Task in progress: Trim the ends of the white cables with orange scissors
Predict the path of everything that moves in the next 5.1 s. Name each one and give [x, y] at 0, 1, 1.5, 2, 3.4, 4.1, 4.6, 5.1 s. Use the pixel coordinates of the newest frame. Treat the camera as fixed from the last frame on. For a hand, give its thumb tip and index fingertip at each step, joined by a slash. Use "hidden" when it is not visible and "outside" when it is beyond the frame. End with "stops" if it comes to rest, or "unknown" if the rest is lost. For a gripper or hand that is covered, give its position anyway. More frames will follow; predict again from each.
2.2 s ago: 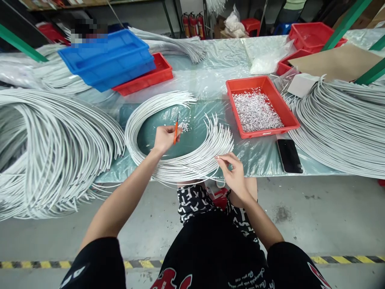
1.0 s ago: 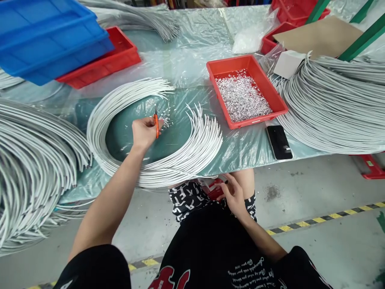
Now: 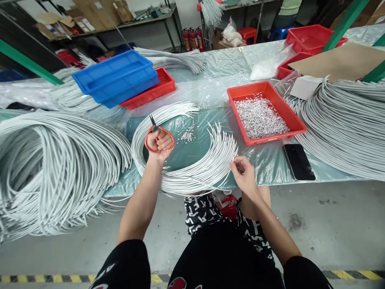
orange-handled scissors: [158, 135] [168, 167] [187, 181] [213, 198] [218, 176] [215, 179] [216, 179] [213, 176]
white cable: [194, 194] [209, 188] [196, 194] [231, 175] [224, 185] [223, 189] stops
left hand: [159, 123]/[158, 140] [166, 167]/[176, 177] unknown
right hand: [231, 162]/[234, 164] [238, 160]/[239, 163] [238, 161]/[240, 164] [238, 161]/[237, 163] [235, 168]/[233, 174] [232, 172]/[231, 174] [232, 171]/[232, 177] [235, 171]/[233, 174]

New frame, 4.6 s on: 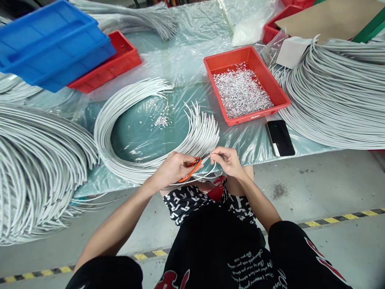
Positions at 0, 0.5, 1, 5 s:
orange-handled scissors: [194, 166] [190, 163] [202, 158] [165, 124]
left hand: [203, 166]/[186, 173] [200, 163]/[191, 168] [215, 156]/[209, 157] [170, 122]/[164, 130]
right hand: [210, 155]/[211, 162] [212, 155]/[212, 159] [209, 156]/[211, 160] [220, 143]/[223, 150]

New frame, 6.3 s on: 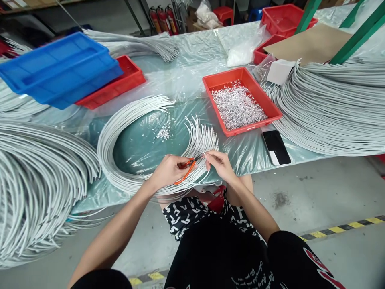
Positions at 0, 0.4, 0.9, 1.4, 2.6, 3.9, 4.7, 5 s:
orange-handled scissors: [189, 168] [189, 168] [188, 171] [191, 170] [197, 162] [195, 162] [190, 158] [164, 135]
white cable: [196, 181] [196, 184] [196, 186] [196, 185] [197, 182] [197, 185] [197, 185] [189, 187]
left hand: [196, 167]/[183, 173] [196, 166]/[181, 173] [196, 169]/[179, 176] [198, 169]/[183, 178] [208, 161]/[203, 162] [207, 161]/[202, 165] [199, 155]/[193, 161] [172, 133]/[166, 140]
right hand: [205, 155]/[201, 160] [205, 156]/[201, 162] [203, 160]/[201, 165] [203, 161]/[206, 164] [203, 161]/[207, 165] [204, 160]/[203, 166] [202, 165]/[202, 168] [201, 166]/[204, 168]

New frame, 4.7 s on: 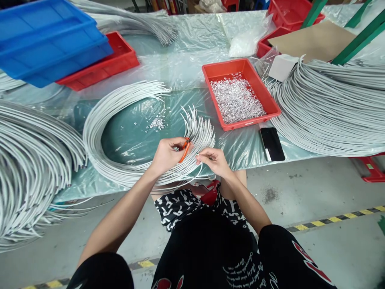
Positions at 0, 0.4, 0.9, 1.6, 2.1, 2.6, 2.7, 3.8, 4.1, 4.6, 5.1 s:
orange-handled scissors: [185, 149] [157, 124] [158, 124] [158, 124] [159, 125] [157, 125] [157, 126] [187, 160] [187, 160] [187, 160] [185, 163]
white cable: [191, 177] [183, 179] [173, 182] [179, 178] hidden hidden hidden hidden hidden hidden hidden
white cable: hidden hidden hidden hidden hidden [181, 177] [178, 178] [190, 176] stops
left hand: [195, 147]/[188, 153] [167, 123]/[160, 129] unknown
right hand: [197, 157]/[197, 161] [196, 158]/[199, 161] [203, 159]/[205, 160] [204, 188]/[202, 177] [211, 149]/[214, 152] [205, 145]/[211, 149] [202, 145]/[205, 144] [204, 149]/[199, 153] [204, 149]/[199, 153] [203, 150]/[198, 155] [199, 155]/[200, 157]

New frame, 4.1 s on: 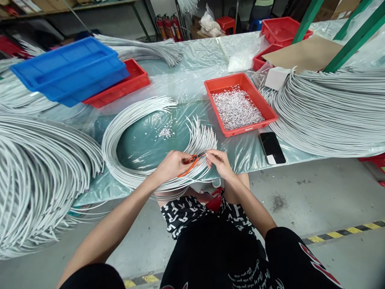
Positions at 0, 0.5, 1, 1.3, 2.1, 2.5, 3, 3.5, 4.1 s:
orange-handled scissors: [192, 164] [192, 164] [190, 166] [190, 167] [191, 171] [186, 163] [196, 160] stops
left hand: [201, 163]/[183, 168] [201, 163]/[183, 169] [199, 167]/[182, 171] [200, 168]/[182, 172] [200, 170]/[181, 176] [194, 164]/[185, 168] [207, 162]/[202, 163] stops
right hand: [207, 154]/[203, 158] [206, 154]/[201, 159] [203, 158]/[204, 161] [203, 158]/[205, 163] [205, 160]/[205, 165] [206, 159]/[204, 163] [206, 159]/[207, 169] [205, 159]/[205, 163] [206, 158]/[204, 164]

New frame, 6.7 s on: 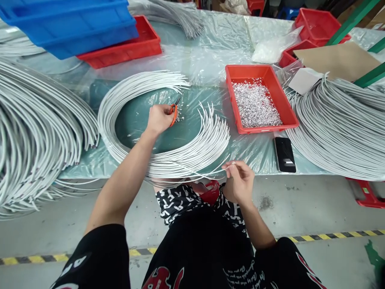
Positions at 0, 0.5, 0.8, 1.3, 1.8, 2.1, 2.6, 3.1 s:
small bunch of white cables: [171, 184] [171, 184] [171, 184] [171, 184] [174, 185] [184, 193] [188, 197] [183, 198]
right hand: [230, 165]/[227, 165] [225, 186]/[221, 190] [222, 181]/[220, 182] [190, 191]/[190, 192] [189, 173]/[189, 173] [199, 191]/[198, 192] [210, 196]/[202, 196] [202, 201]/[196, 213]

